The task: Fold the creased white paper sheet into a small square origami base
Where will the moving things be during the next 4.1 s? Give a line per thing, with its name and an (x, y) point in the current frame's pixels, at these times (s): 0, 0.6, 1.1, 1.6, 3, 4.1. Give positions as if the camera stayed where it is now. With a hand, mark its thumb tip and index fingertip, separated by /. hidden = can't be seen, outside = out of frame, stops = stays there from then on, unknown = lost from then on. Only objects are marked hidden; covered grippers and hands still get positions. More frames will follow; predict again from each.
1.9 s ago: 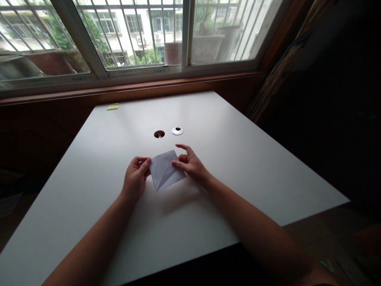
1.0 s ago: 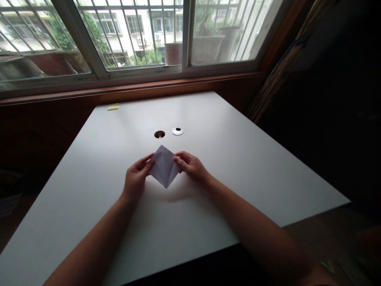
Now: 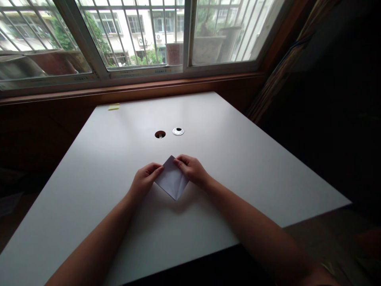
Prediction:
folded white paper: (173, 178) (176, 165) (175, 160) (167, 160) (164, 185) (157, 174)
left hand: (163, 169)/(164, 170) (168, 174)/(166, 160) (166, 171)/(167, 173) (152, 161)/(152, 153) (158, 171)/(160, 158) (142, 168)/(148, 164)
right hand: (174, 161)/(175, 166) (186, 150)/(184, 156) (186, 151)/(185, 152) (178, 161)/(178, 149) (166, 170)/(167, 158) (176, 174)/(168, 166)

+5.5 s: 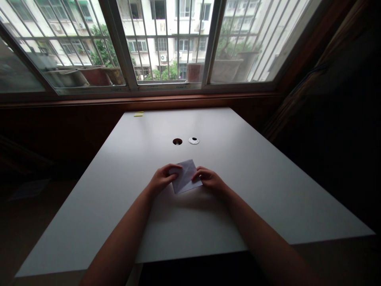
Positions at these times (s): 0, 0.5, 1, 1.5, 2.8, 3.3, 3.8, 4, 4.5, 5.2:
left hand: (179, 175)/(181, 168) (177, 171)/(177, 164) (178, 174)/(179, 166) (178, 175)/(179, 166) (181, 171)/(180, 168) (179, 163)/(176, 157) (177, 161)/(175, 160) (177, 161)/(175, 161) (177, 161)/(178, 161) (182, 166)/(180, 169)
right hand: (201, 182)/(193, 181) (202, 182)/(195, 182) (201, 182)/(195, 181) (201, 181)/(196, 180) (191, 170)/(191, 173) (190, 161)/(191, 164) (192, 159)/(193, 162) (192, 159)/(193, 162) (192, 158)/(194, 163) (190, 161)/(193, 167)

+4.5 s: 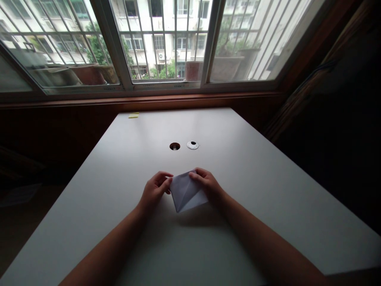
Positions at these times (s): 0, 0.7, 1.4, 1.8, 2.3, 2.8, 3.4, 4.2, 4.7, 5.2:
folded white paper: (187, 191) (186, 198) (182, 192) (185, 211) (180, 206) (183, 184) (181, 176) (183, 167) (182, 166) (183, 162)
left hand: (172, 179)/(172, 177) (177, 185)/(176, 187) (172, 179)/(171, 184) (180, 188)/(179, 192) (175, 182)/(173, 189) (164, 171)/(166, 170) (173, 174)/(173, 170) (173, 164)/(172, 156) (170, 162)/(172, 166) (180, 170)/(181, 172)
right hand: (190, 174)/(192, 179) (187, 178)/(191, 185) (190, 179)/(192, 184) (186, 193)/(188, 197) (187, 190)/(189, 194) (196, 176)/(197, 180) (194, 169)/(193, 173) (191, 164)/(191, 162) (194, 164)/(195, 167) (194, 163)/(196, 165)

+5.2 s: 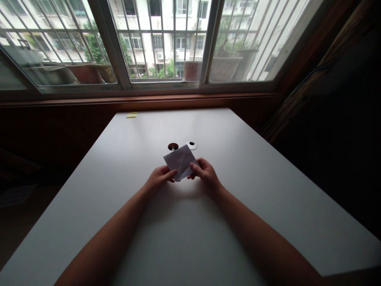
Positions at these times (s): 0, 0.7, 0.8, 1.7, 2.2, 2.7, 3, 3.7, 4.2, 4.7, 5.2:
folded white paper: (181, 163) (185, 177) (185, 178) (188, 169) (187, 169) (187, 169) (188, 169) (190, 177) stops
left hand: (177, 172)/(179, 173) (177, 173)/(180, 177) (177, 173)/(180, 176) (175, 172)/(176, 161) (173, 169)/(174, 159) (173, 170)/(175, 161) (174, 170)/(175, 162) (176, 172)/(178, 166) (177, 172)/(179, 168) stops
right hand: (192, 164)/(194, 166) (196, 163)/(194, 155) (191, 166)/(189, 160) (197, 160)/(196, 156) (196, 162)/(196, 156) (196, 163)/(196, 156) (195, 163)/(196, 155) (196, 163)/(196, 162) stops

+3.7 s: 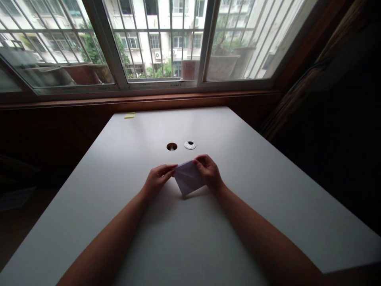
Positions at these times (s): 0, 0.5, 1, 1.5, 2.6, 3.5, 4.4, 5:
folded white paper: (190, 177) (190, 178) (191, 179) (190, 180) (188, 187) (184, 188) (183, 177) (182, 181)
left hand: (175, 172)/(177, 166) (176, 172)/(178, 168) (176, 173)/(178, 169) (177, 174)/(178, 169) (180, 177)/(182, 173) (179, 175)/(176, 178) (173, 170)/(172, 173) (176, 171)/(172, 177)
right hand: (195, 162)/(196, 161) (196, 161)/(197, 162) (195, 161)/(197, 161) (195, 161)/(197, 162) (190, 166)/(192, 166) (186, 172)/(187, 175) (185, 170)/(187, 163) (183, 173)/(187, 166)

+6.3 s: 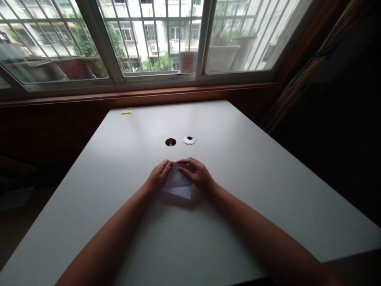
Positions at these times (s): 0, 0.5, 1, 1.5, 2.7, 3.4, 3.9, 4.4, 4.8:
folded white paper: (178, 180) (178, 180) (177, 176) (178, 176) (175, 170) (178, 175) (175, 172) (170, 166) (171, 164)
left hand: (173, 163)/(172, 171) (174, 165)/(172, 170) (171, 164)/(170, 169) (172, 165)/(169, 169) (165, 161)/(164, 166) (169, 163)/(167, 170) (166, 161)/(165, 167) (159, 157)/(159, 164) (160, 157)/(160, 163)
right hand: (181, 169)/(177, 163) (180, 169)/(181, 157) (182, 166)/(184, 163) (185, 161)/(187, 160) (188, 161)/(189, 159) (179, 174)/(178, 173) (179, 171)/(180, 175) (181, 167)/(185, 172) (184, 164)/(187, 169)

